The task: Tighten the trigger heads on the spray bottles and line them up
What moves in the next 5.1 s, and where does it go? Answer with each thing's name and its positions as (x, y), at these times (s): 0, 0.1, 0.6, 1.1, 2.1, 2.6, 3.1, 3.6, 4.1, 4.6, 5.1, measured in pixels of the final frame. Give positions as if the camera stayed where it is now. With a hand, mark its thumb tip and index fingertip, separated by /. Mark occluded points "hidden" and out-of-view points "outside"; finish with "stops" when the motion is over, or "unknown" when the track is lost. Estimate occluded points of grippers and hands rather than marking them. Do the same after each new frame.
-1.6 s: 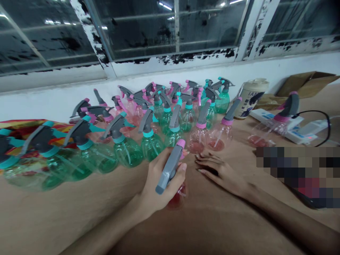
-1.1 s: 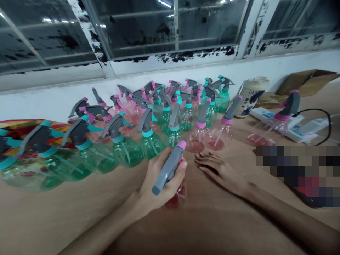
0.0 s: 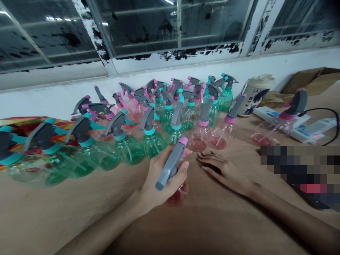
pink spray bottle with grey trigger: (176, 178) (175, 179) (175, 179) (174, 177) (175, 177) (175, 177) (175, 176) (174, 178) (174, 178) (174, 180) (189, 186)
left hand: (185, 162)/(185, 159) (186, 162)/(186, 161) (195, 166)/(185, 164) (187, 161)/(186, 156) unknown
right hand: (205, 169)/(197, 160) (205, 169)/(197, 161) (205, 169)/(197, 160) (205, 169)/(197, 160) (205, 169)/(197, 160) (205, 169)/(197, 160) (205, 170)/(197, 160) (205, 170)/(197, 161) (205, 171)/(196, 159) (184, 212)/(181, 169) (181, 213)/(186, 179)

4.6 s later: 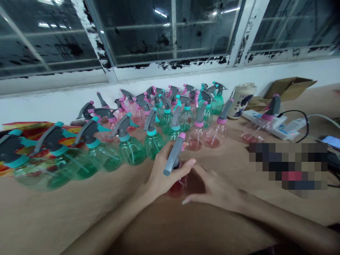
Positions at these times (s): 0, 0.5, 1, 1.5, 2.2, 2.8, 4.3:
pink spray bottle with grey trigger: (176, 172) (189, 177) (246, 155) (244, 133) (236, 125) (239, 127) (239, 127)
pink spray bottle with grey trigger: (261, 125) (261, 125) (261, 125) (261, 125) (261, 125) (259, 124) (188, 178)
left hand: (192, 160)/(187, 146) (204, 173)/(194, 148) (199, 195)/(204, 171) (195, 191)/(200, 172) (195, 193)/(200, 173) (195, 192)/(200, 172) (195, 181)/(183, 147)
right hand: (186, 201)/(181, 165) (183, 201)/(187, 173) (246, 171)/(248, 152) (245, 142)/(249, 129) (238, 131)/(244, 122) (275, 119)/(276, 118) (185, 181)/(190, 175)

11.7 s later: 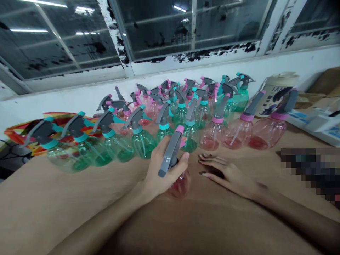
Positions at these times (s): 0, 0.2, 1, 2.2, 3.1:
pink spray bottle with grey trigger: (177, 171) (177, 171) (177, 171) (180, 172) (276, 188)
right hand: (206, 176)/(198, 162) (206, 176)/(198, 162) (206, 176)/(198, 162) (204, 183)/(197, 160) (249, 216)/(241, 173)

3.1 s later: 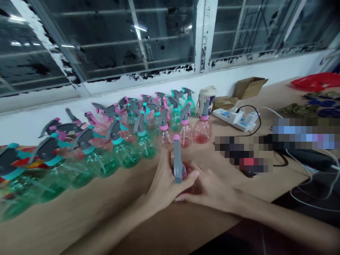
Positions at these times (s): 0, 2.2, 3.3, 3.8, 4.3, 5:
pink spray bottle with grey trigger: (181, 176) (219, 125) stops
green spray bottle with grey trigger: outside outside outside (50, 240) (136, 188) (123, 183)
left hand: (194, 172)/(181, 147) (50, 238)/(59, 220) outside (75, 251)/(59, 230) (147, 205)/(134, 182) (130, 170)/(137, 150)
right hand: (179, 202)/(178, 170) (159, 166)/(157, 159) outside (96, 239)/(102, 198) (150, 207)/(148, 177) (153, 201)/(148, 172)

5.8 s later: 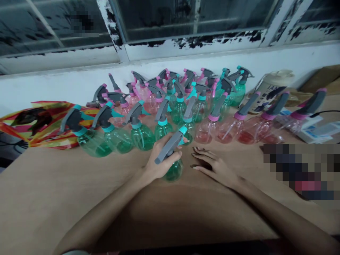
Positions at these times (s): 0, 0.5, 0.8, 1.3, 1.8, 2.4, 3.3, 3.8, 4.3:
left hand: (180, 152)/(186, 141) (180, 150)/(185, 141) (177, 151)/(181, 142) (179, 150)/(183, 141) (181, 149)/(184, 138) (177, 148)/(181, 138) (178, 150)/(182, 141) (177, 150)/(182, 147) (177, 147)/(179, 138)

